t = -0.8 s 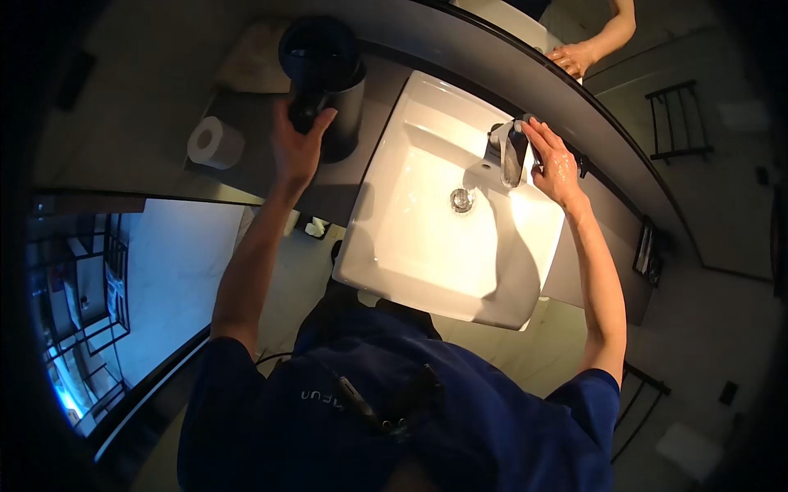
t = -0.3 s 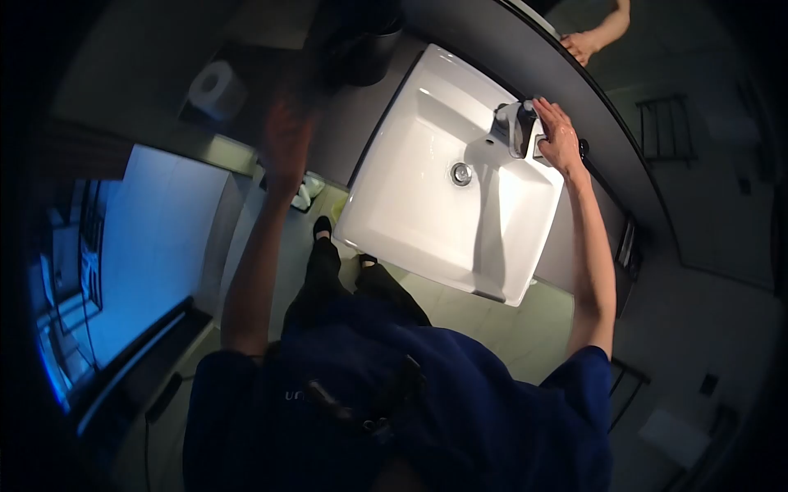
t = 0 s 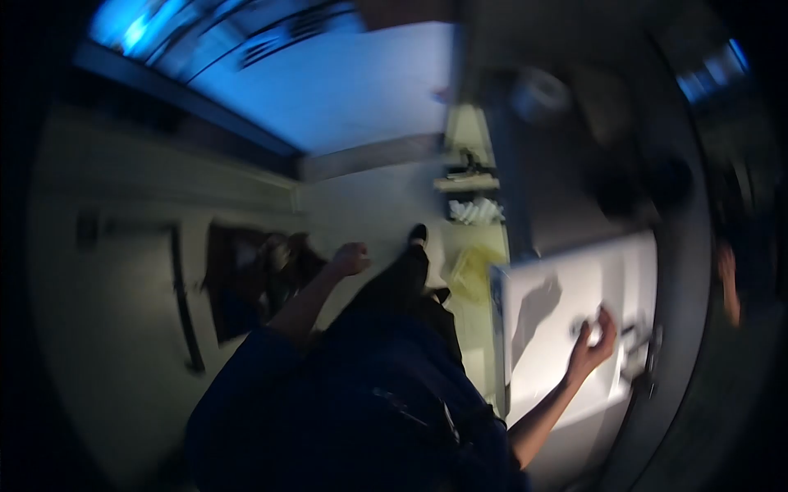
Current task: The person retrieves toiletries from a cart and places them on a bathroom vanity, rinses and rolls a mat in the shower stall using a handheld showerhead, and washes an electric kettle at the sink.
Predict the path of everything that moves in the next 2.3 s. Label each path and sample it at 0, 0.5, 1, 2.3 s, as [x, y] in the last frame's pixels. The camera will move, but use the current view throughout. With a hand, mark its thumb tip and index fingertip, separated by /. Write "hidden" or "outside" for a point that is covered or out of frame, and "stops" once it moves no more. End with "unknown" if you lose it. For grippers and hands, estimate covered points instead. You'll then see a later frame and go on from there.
frosted glass door with black handle: [129, 277] [129, 277] [139, 257] [250, 430]
left hand: [371, 259]/[364, 250] [209, 195]/[201, 194] [191, 222]/[174, 238] [232, 341]/[234, 346]
right hand: [586, 321]/[600, 306] [384, 220]/[381, 208] [317, 144]/[314, 142] [194, 279]/[191, 283]

